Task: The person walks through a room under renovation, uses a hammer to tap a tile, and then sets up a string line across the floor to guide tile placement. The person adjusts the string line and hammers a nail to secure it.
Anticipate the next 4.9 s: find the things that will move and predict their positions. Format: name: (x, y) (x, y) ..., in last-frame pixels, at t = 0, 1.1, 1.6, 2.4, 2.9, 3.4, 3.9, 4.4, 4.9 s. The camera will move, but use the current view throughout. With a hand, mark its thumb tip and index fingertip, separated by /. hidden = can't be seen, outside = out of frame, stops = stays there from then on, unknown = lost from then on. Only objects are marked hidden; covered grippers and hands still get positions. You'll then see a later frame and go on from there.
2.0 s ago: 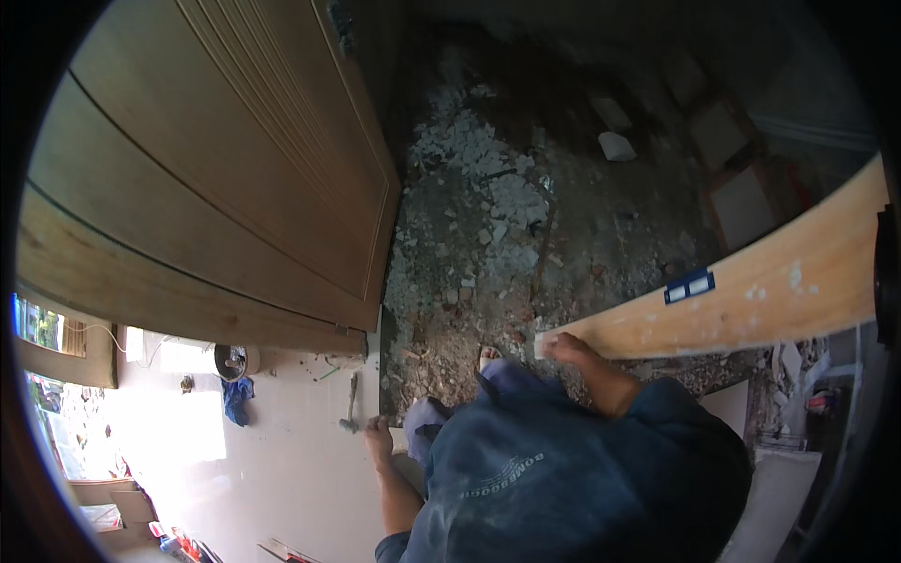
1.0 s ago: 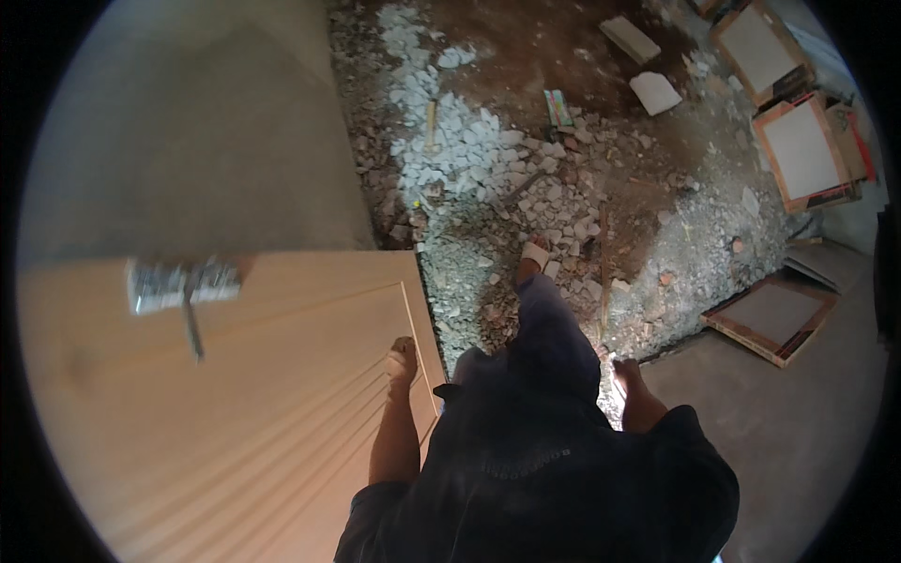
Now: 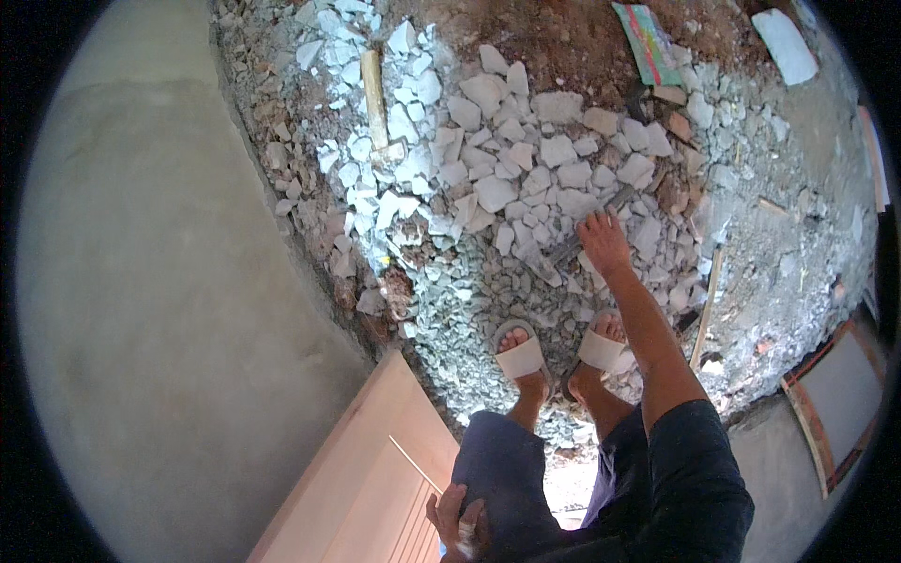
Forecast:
metal hatchet hammer: (558, 253) outside outside outside outside outside outside outside outside
right hand: (587, 237)/(585, 226) outside outside outside outside outside outside outside outside

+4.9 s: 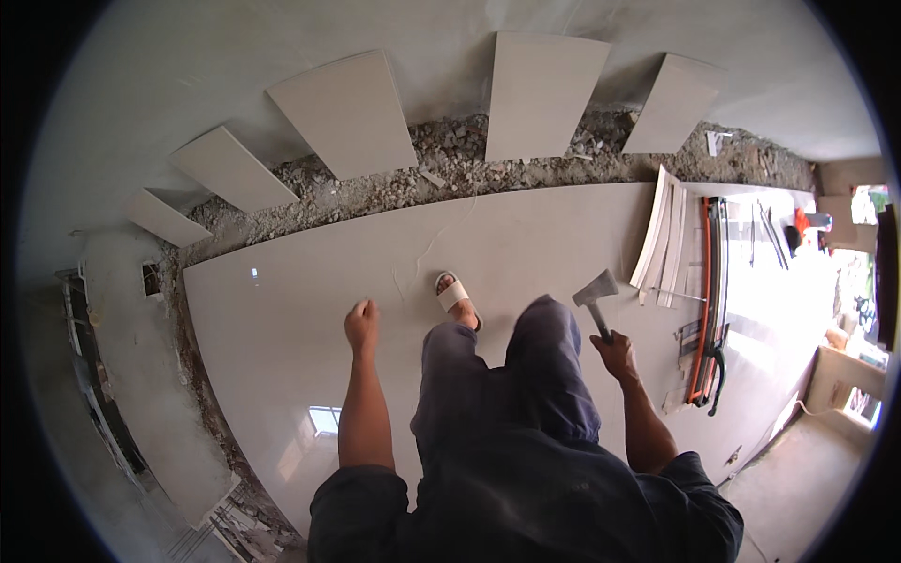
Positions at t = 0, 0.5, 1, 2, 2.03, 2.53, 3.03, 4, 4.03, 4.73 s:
metal hatchet hammer: (597, 307) (527, 201) (498, 179) (475, 162) (475, 161) (479, 166) (537, 210) (527, 189) stops
thin white string line: (427, 251) (427, 251) (427, 251) (427, 251) (427, 251) (473, 230) (467, 228) (482, 230) (483, 231) (501, 245)
left hand: (372, 302)/(370, 308) (460, 179)/(459, 183) (466, 191)/(463, 194) (456, 193)/(455, 190) (456, 195)/(455, 193) (472, 210)/(468, 208) (474, 213)/(472, 215) (485, 219)/(484, 220) (486, 219)/(485, 220) (496, 237)/(493, 236)
right hand: (593, 338)/(606, 348) (539, 237)/(549, 242) (513, 214)/(521, 215) (490, 191)/(494, 186) (490, 191)/(494, 186) (489, 191)/(495, 189) (548, 238)/(555, 237) (507, 219)/(506, 222) (500, 216)/(500, 219) (491, 193)/(490, 193)

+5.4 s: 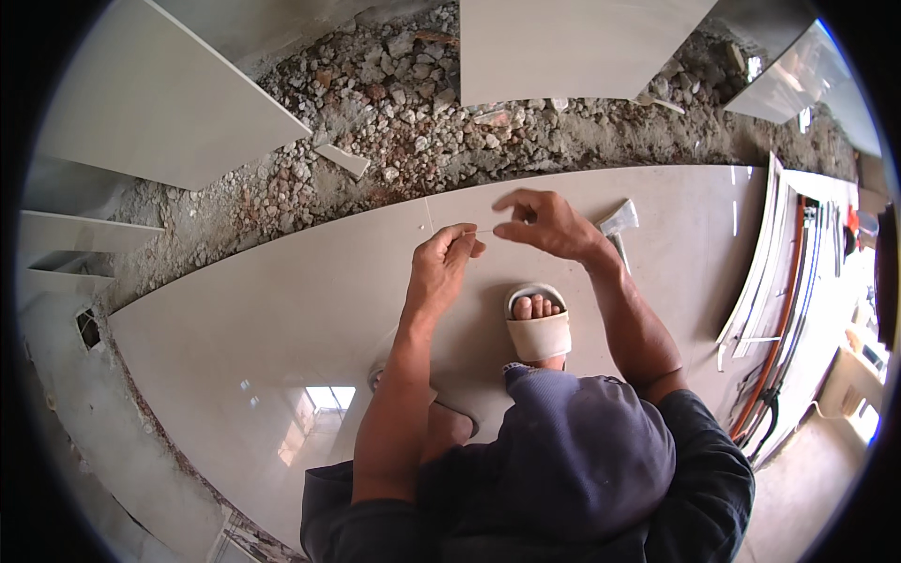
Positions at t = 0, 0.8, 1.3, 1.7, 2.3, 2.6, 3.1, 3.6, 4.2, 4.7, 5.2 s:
thin white string line: (481, 234) (494, 229) (467, 226) (475, 258) (476, 221) (470, 230) (472, 263) (474, 220) (468, 214) (467, 210) (425, 199)
left hand: (471, 235)/(475, 231) (485, 235)/(487, 229) (461, 224)/(462, 222) (462, 230)/(471, 228) (457, 237)/(455, 232) (463, 229)/(466, 226) (465, 232)/(473, 234) (479, 241)/(481, 244) (484, 238)/(490, 241) (483, 225)/(466, 204) (432, 220)/(436, 225)
right hand: (504, 224)/(502, 212) (502, 222)/(505, 224) (479, 222)/(480, 226) (481, 238)/(481, 230) (494, 212)/(493, 214) (483, 223)/(483, 223) (484, 244)/(482, 236) (489, 220)/(486, 213) (494, 228)/(493, 224) (481, 202)/(477, 198) (430, 166)/(433, 170)

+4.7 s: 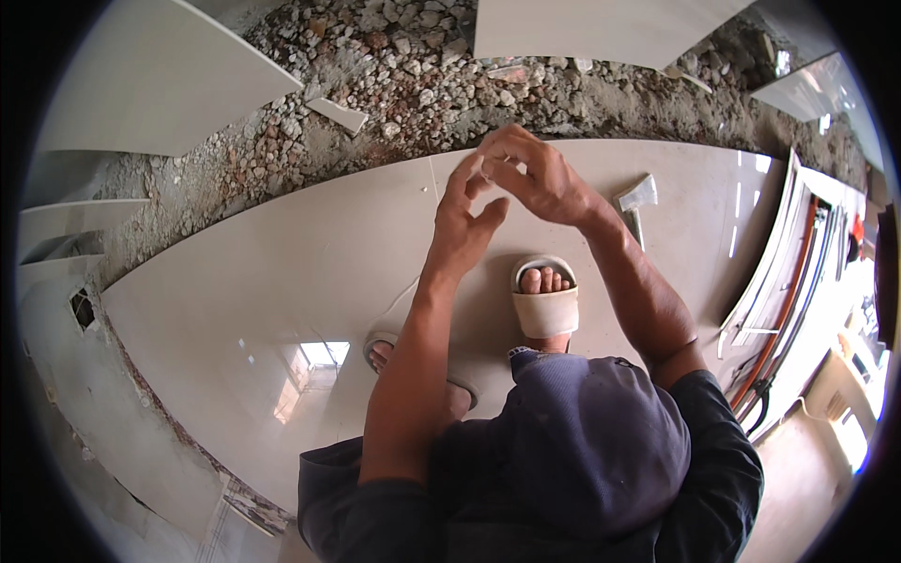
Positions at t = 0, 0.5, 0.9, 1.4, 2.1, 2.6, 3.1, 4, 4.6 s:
metal hatchet hammer: (635, 208) (635, 208) (635, 208) (635, 208) (635, 208) (635, 208) (635, 208) (635, 208) (642, 227)
thin white string line: (479, 176) (430, 160) (431, 165) (434, 170) (470, 217) (430, 195) (439, 203) (452, 212) (462, 214)
left hand: (495, 193)/(476, 167) (437, 183)/(440, 188) (438, 192)/(448, 198) (440, 192)/(450, 198) (483, 243)/(492, 239) (469, 262)/(474, 249) (479, 284)/(476, 272) (469, 276)/(465, 268) (474, 275)/(469, 274)
right hand: (496, 168)/(490, 163) (435, 123)/(438, 128) (434, 130)/(440, 129) (433, 141)/(428, 134) (441, 199)/(458, 192) (437, 182)/(443, 191) (446, 174)/(443, 155) (455, 106)/(456, 101) (643, 229)/(658, 226)

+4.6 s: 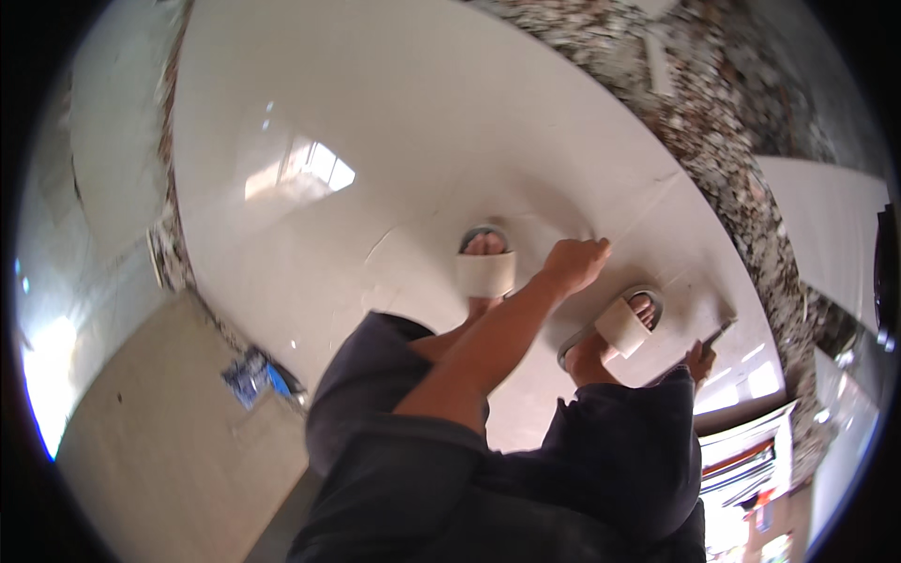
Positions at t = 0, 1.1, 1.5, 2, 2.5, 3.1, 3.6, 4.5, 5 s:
metal hatchet hammer: (708, 342) outside (282, 561) (278, 536) (267, 511) (272, 473) (295, 461) (260, 499) (275, 511)
spool of white string: hidden (297, 397) (297, 397) (297, 397) (297, 397) (297, 397) (302, 393) (312, 538) (315, 556)
thin white string line: (641, 214) hidden hidden hidden hidden hidden (319, 438) (315, 513) (323, 536)
left hand: (605, 258)/(599, 252) (345, 503)/(346, 501) (316, 508)/(319, 508) (304, 513)/(305, 513) (299, 492)/(301, 492) (300, 452)/(304, 450) (308, 395)/(303, 389) (310, 535)/(312, 541) (314, 553)/(312, 558)
right hand: (699, 340)/(704, 348) outside (327, 525)/(340, 534) (294, 510)/(294, 502) (289, 492)/(290, 491) (300, 475)/(305, 474) (298, 473)/(304, 473) (278, 486)/(279, 482) (290, 497)/(292, 493)

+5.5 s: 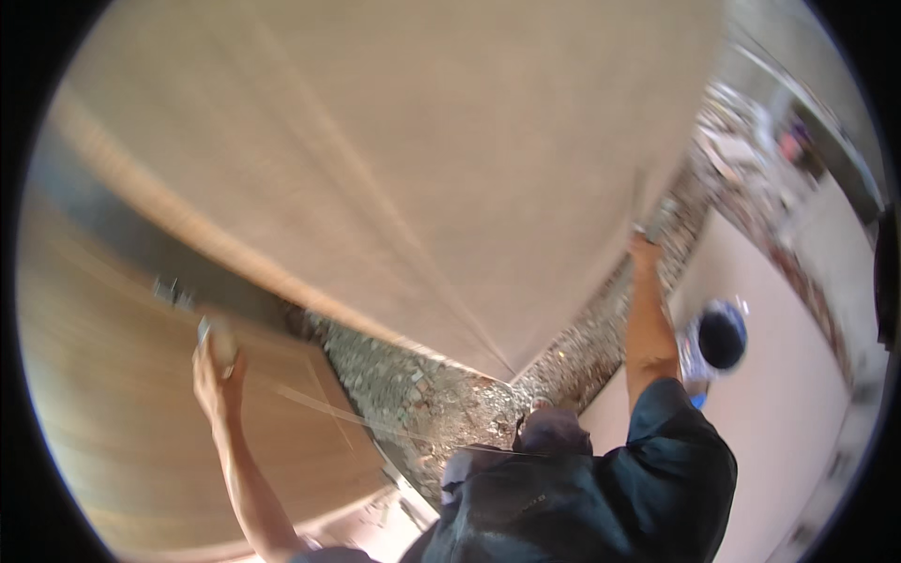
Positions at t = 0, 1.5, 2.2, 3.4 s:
metal hatchet hammer: (655, 225) (360, 360) (361, 287) (289, 163)
spool of white string: (218, 343) (312, 311) (310, 262) (261, 176)
thin white string line: (359, 419) (325, 357) hidden hidden
left hand: (235, 353)/(207, 331) (323, 328)/(307, 300) (308, 248)/(316, 252) (260, 168)/(264, 172)
right hand: (638, 232)/(640, 236) (351, 385)/(368, 382) (352, 306)/(359, 309) (283, 169)/(287, 169)

